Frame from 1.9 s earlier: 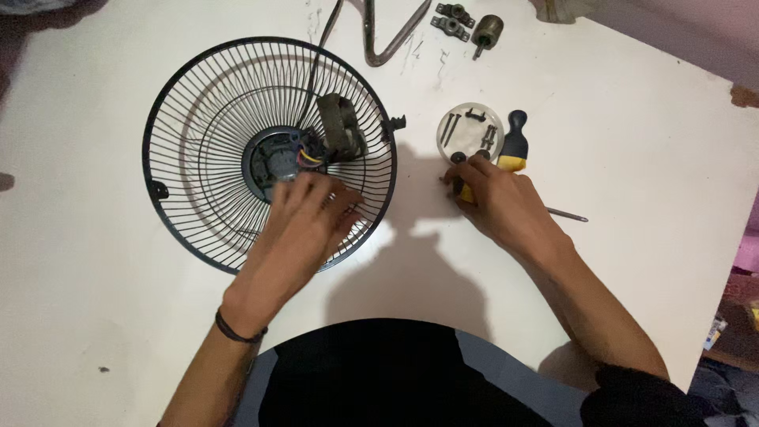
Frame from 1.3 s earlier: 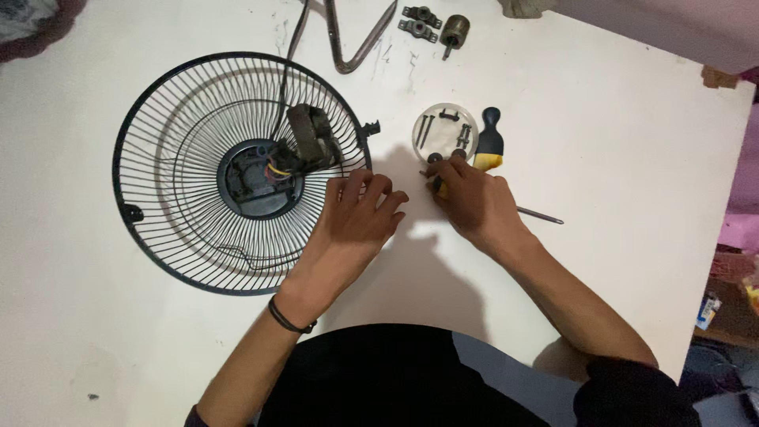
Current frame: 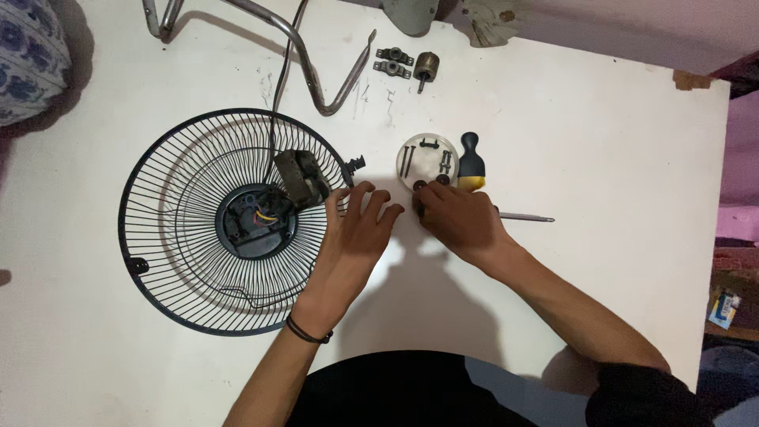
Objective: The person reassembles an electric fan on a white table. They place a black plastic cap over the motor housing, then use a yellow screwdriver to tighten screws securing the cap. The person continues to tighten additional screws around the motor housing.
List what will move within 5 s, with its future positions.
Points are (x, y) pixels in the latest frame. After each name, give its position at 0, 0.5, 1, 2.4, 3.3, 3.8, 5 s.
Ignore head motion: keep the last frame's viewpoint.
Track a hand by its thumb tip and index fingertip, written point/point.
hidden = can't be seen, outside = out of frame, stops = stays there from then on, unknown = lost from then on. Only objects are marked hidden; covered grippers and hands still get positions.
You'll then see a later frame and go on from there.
yellow and black screwdriver: (463, 212) (425, 213) (428, 207) (406, 180) (372, 193) (324, 222) (314, 212)
left hand: (376, 231)/(393, 205) (375, 235)/(384, 220) (379, 232)/(380, 215) (323, 245)/(322, 228) (316, 245)/(314, 229) (309, 246)/(309, 235) (295, 242)/(299, 224)
right hand: (424, 211)/(425, 197) (397, 229)/(401, 222) (393, 225)/(400, 224) (407, 167)/(419, 129) (388, 187)/(407, 132) (331, 233)/(333, 170) (313, 229)/(310, 181)

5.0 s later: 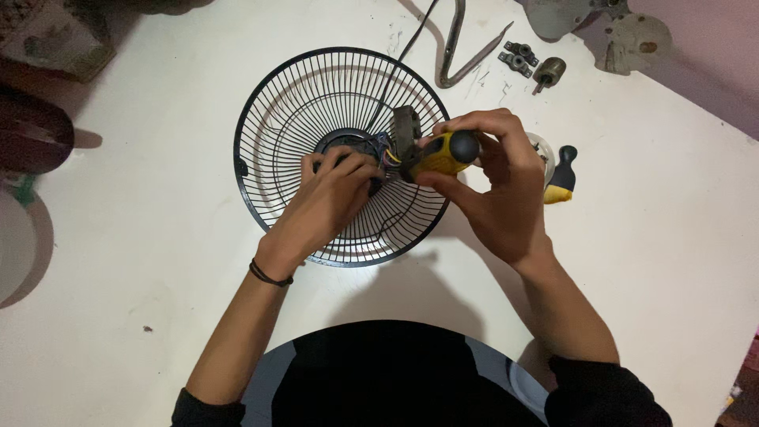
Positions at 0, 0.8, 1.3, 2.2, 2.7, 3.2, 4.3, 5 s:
yellow and black screwdriver: (434, 159) (442, 180) (450, 181) (442, 183) (437, 177) (405, 158) (393, 165) (387, 164)
left hand: (371, 189)/(379, 174) (378, 196)/(385, 185) (373, 197)/(383, 184) (390, 180)/(398, 119) (350, 161)/(357, 145) (334, 188)/(355, 168) (368, 208)/(369, 185) (369, 207)/(373, 182)
right hand: (422, 176)/(450, 126) (435, 199)/(472, 152) (444, 198)/(482, 154) (438, 201)/(475, 160) (431, 195)/(461, 147) (391, 181)/(392, 137) (412, 182)/(366, 130) (414, 178)/(375, 140)

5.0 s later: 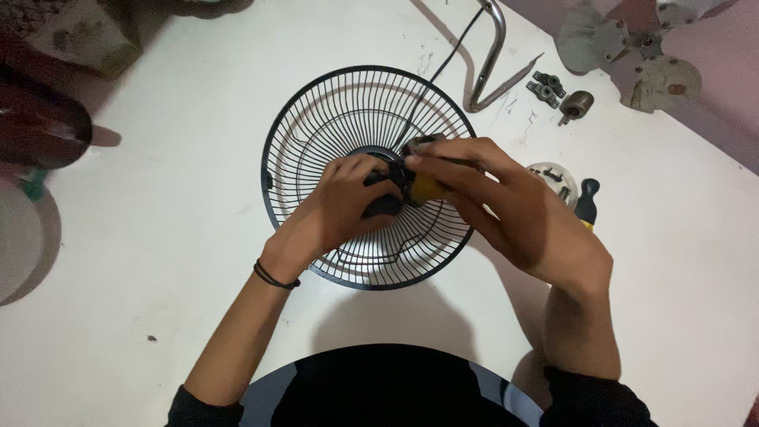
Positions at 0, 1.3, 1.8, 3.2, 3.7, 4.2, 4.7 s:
right hand: (449, 203)/(416, 164) (444, 208)/(415, 173) (443, 210)/(418, 178) (452, 212)/(419, 165) (452, 211)/(427, 173) (451, 211)/(428, 184) (445, 213)/(422, 184)

